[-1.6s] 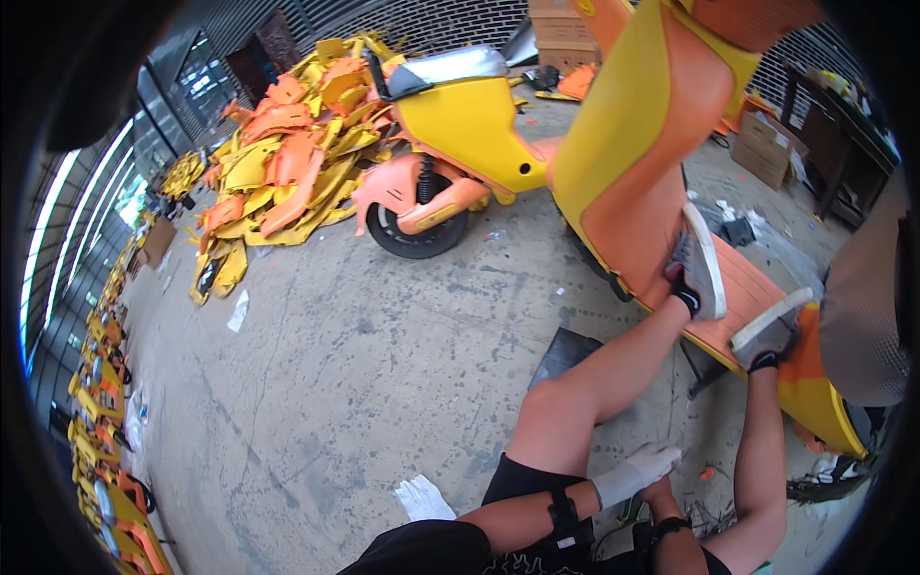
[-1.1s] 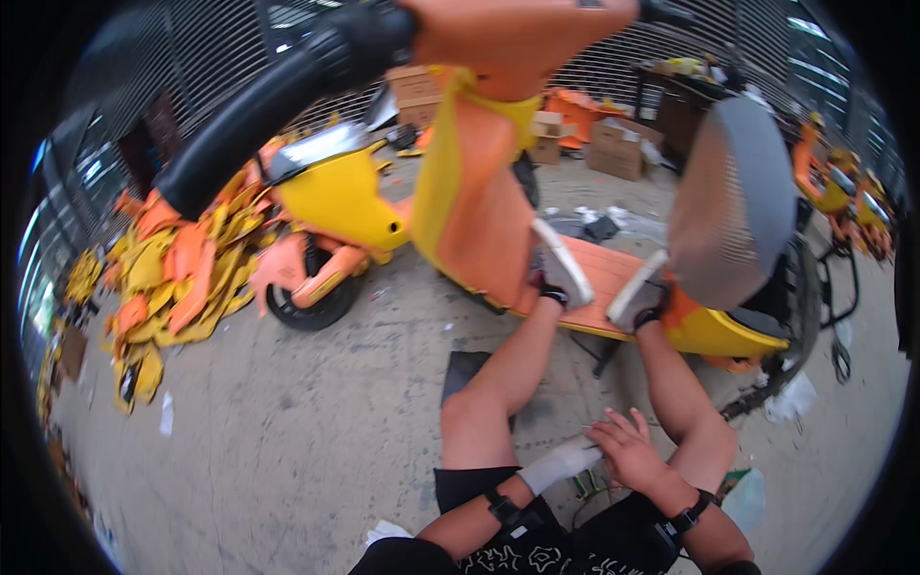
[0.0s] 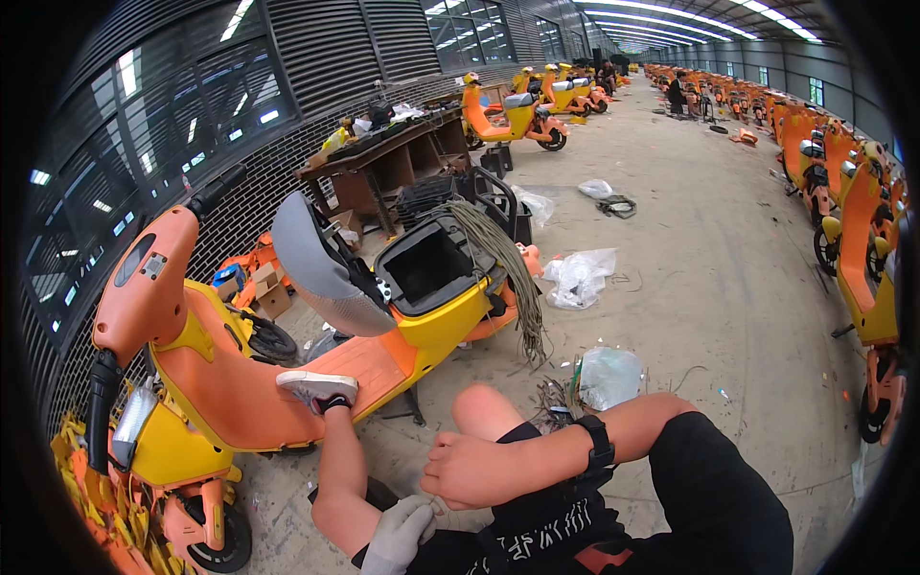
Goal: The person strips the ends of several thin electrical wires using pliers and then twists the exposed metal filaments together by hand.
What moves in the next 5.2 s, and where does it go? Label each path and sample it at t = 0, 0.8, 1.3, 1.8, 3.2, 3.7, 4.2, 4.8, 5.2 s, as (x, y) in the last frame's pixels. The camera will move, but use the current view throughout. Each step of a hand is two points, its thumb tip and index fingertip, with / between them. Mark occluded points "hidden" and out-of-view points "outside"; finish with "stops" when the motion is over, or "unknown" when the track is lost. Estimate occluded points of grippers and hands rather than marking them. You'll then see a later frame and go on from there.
thin grey-green electrical wire: hidden (424, 501) (404, 481) (405, 476) (443, 489) (441, 493) (443, 497) (437, 490) (434, 487)
left hand: (431, 508)/(441, 508) (417, 498)/(421, 504) (395, 477)/(400, 483) (397, 476)/(398, 480) (441, 498)/(450, 505) (440, 497)/(448, 504) (438, 498)/(449, 504) (427, 498)/(437, 505) (422, 501)/(431, 507)
right hand: (449, 497)/(443, 484) (430, 493)/(430, 484) (404, 474)/(407, 471) (412, 481)/(411, 476) (452, 486)/(438, 482) (447, 490)/(441, 484) (450, 489)/(444, 483) (449, 480)/(442, 479) (451, 469)/(444, 469)

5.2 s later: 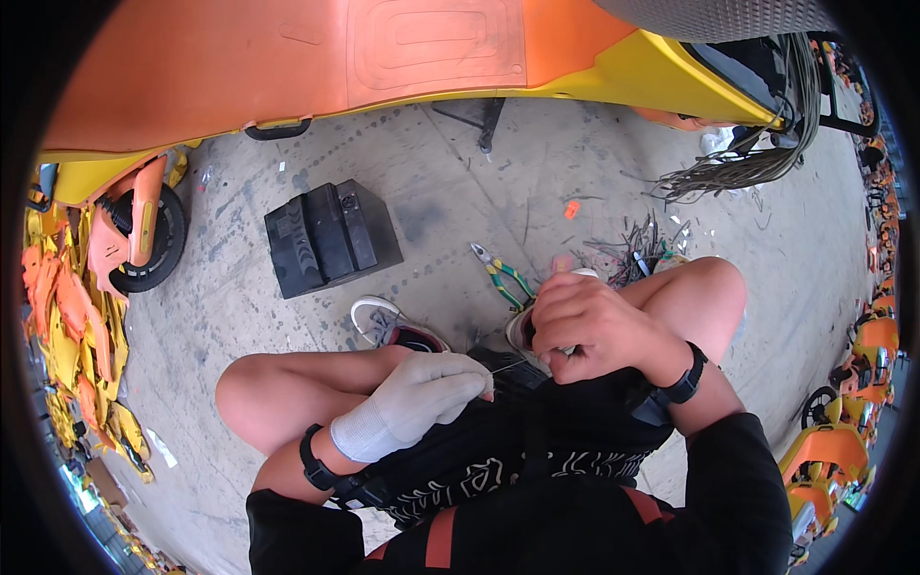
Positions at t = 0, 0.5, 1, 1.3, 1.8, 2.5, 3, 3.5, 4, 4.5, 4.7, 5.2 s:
thin grey-green electrical wire: (512, 365) (516, 370) (484, 292) (476, 282) (475, 332) (492, 328) (503, 340) (507, 341) (507, 355) (513, 354) (518, 346) (491, 332)
left hand: (479, 382)/(486, 398) (472, 389)/(478, 405) (427, 352)/(440, 367) (423, 334)/(439, 349) (447, 348)/(460, 363) (457, 351)/(462, 352) (475, 385)/(478, 346) (481, 379)/(483, 343) (479, 386)/(477, 316) (498, 386)/(501, 354) (496, 371)/(496, 353) (479, 353)/(490, 370)
right hand: (556, 347)/(551, 348) (571, 349)/(571, 350) (597, 276)/(593, 274) (592, 249)/(591, 241) (527, 329)/(512, 273) (527, 318)/(520, 316) (532, 323)/(526, 325) (522, 336)/(516, 338) (525, 346)/(518, 345) (529, 346)/(517, 345) (530, 329)/(515, 328) (523, 353)/(504, 315)

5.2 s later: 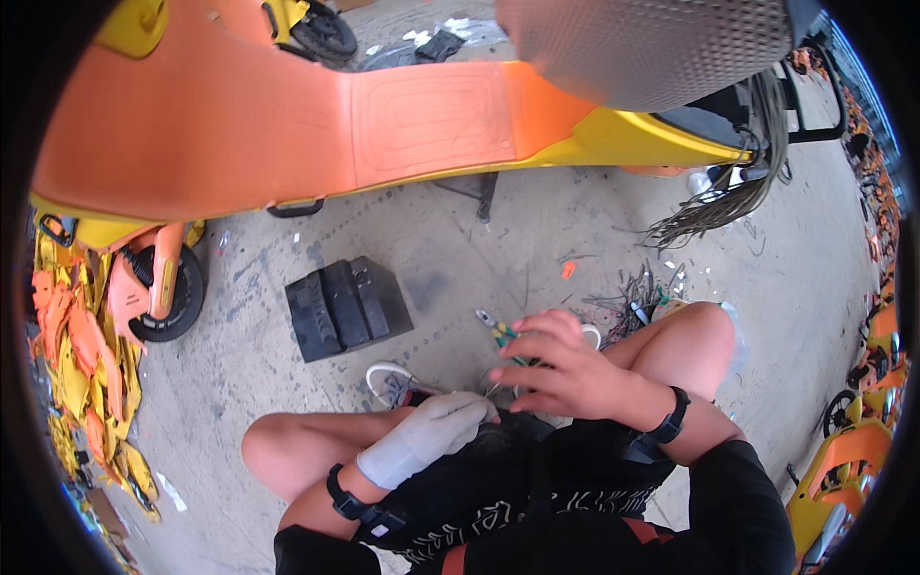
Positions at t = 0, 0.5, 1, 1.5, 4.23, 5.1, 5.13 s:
thin grey-green electrical wire: (493, 390) (496, 402) (498, 414) (496, 414) (491, 388) (505, 331) (500, 321)
left hand: (483, 408)/(495, 423) (486, 434)/(489, 436) (491, 435)/(486, 414) (496, 431)/(495, 406) (492, 403)/(487, 390) (487, 310)/(480, 335) (488, 299)/(480, 324)
right hand: (521, 405)/(500, 374) (507, 413)/(508, 403) (503, 405)/(510, 414) (502, 420)/(512, 413) (491, 386)/(497, 388) (513, 339)/(505, 309) (514, 322)/(506, 295)

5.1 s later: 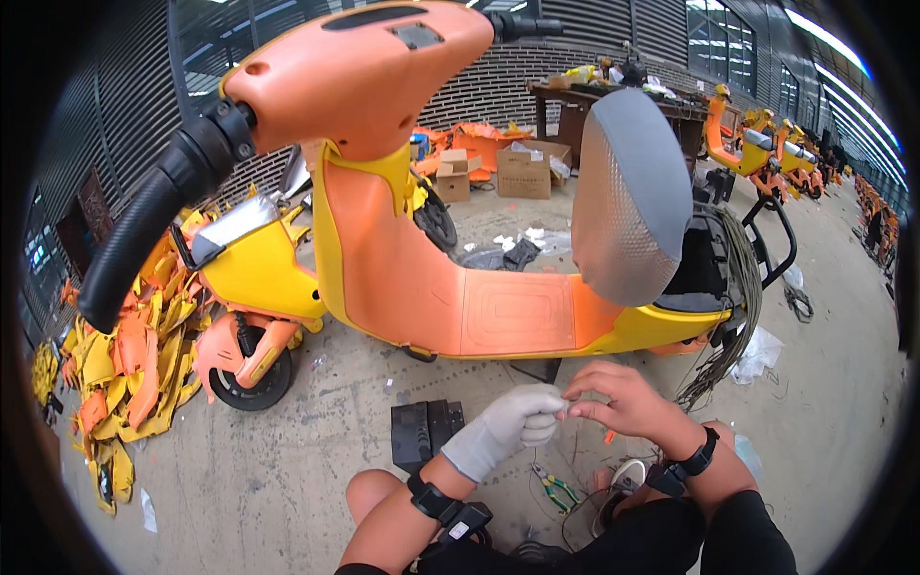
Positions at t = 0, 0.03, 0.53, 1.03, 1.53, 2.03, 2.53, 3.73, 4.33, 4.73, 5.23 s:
thin grey-green electrical wire: (565, 414) (563, 410) (566, 397) (526, 424) (521, 443) (584, 400) (589, 387) (564, 380) (559, 355) (535, 350) (549, 359)
left hand: (556, 406)/(551, 418) (556, 401)/(552, 413) (555, 410)/(544, 415) (543, 423)/(539, 423) (574, 433)/(571, 438) (575, 411)/(567, 417) (590, 388)/(581, 392) (563, 386)/(551, 390) (555, 366)/(547, 364) (535, 360)/(528, 357) (546, 361)/(542, 363)
right hand: (569, 415)/(566, 400) (570, 409)/(567, 394) (566, 395)/(565, 405) (554, 418)/(556, 425) (562, 423)/(559, 428) (582, 412)/(580, 423) (590, 389)/(592, 395) (561, 377)/(561, 393) (556, 360)/(557, 374) (534, 350)/(543, 368) (546, 357)/(552, 380)

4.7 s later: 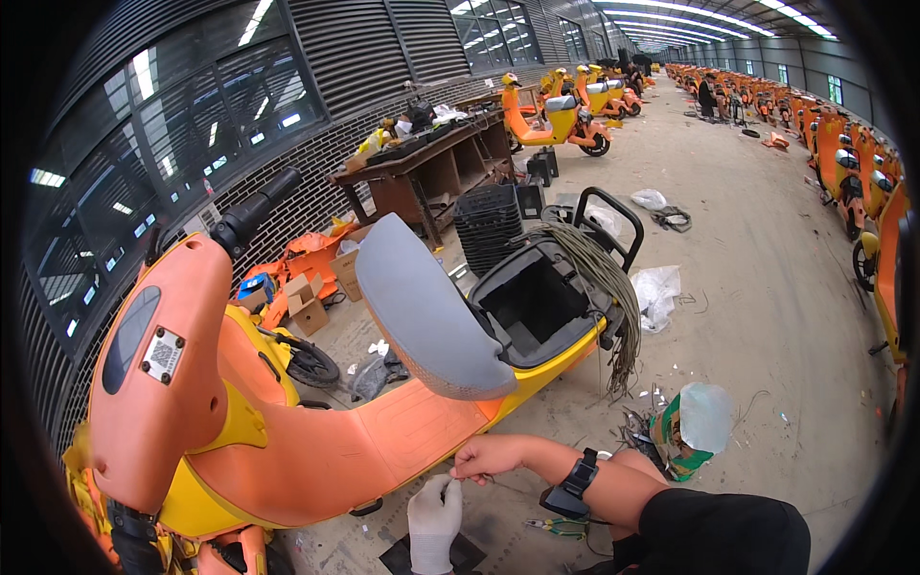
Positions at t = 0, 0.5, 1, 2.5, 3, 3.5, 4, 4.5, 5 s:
thin grey-green electrical wire: (451, 474) (469, 469) hidden hidden (442, 461) (444, 494) (470, 492) (490, 488) (487, 480)
left hand: (455, 484)/(450, 481) (466, 475)/(465, 475) (442, 474)/(440, 481) (457, 462)/(456, 460) (434, 466)/(439, 471) (439, 495)/(437, 503) (469, 498)/(463, 495) (485, 493)/(484, 485) (482, 484)/(480, 480)
right hand: (450, 475)/(467, 482) (465, 470)/(483, 481) (471, 482)/(453, 463) (462, 453)/(461, 457) (445, 468)/(434, 459) (452, 494)/(451, 491) (471, 488)/(482, 497) (490, 487)/(504, 497) (485, 481)/(492, 490)

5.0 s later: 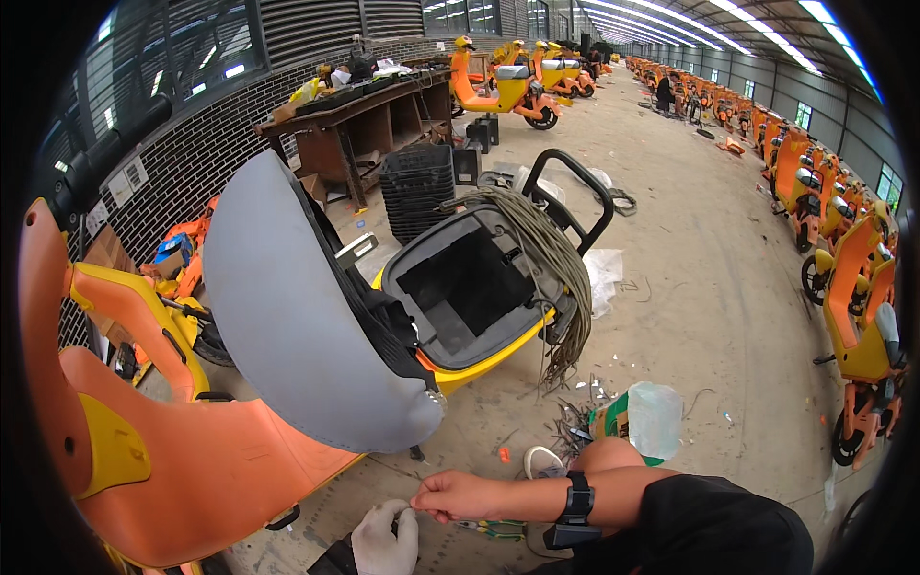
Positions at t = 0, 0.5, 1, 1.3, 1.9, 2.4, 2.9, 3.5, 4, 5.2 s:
thin grey-green electrical wire: (411, 505) (407, 505) (391, 507) (403, 515) (405, 502) (391, 498) (397, 510) (403, 500) (404, 496) (387, 508)
left hand: (405, 514)/(403, 508) (405, 512)/(400, 515) (385, 514)/(386, 513) (390, 519)/(391, 523) (400, 511)/(397, 504) (384, 501)/(382, 499) (391, 512)/(393, 511) (397, 511)/(394, 510) (393, 507)/(397, 509) (385, 518)/(386, 516)
right hand: (409, 503)/(418, 511) (407, 505)/(415, 509) (408, 519)/(390, 499) (414, 525)/(399, 512) (403, 500)/(414, 504) (396, 500)/(394, 493) (405, 512)/(398, 504) (409, 497)/(414, 507) (409, 501)/(395, 484) (394, 510)/(400, 503)

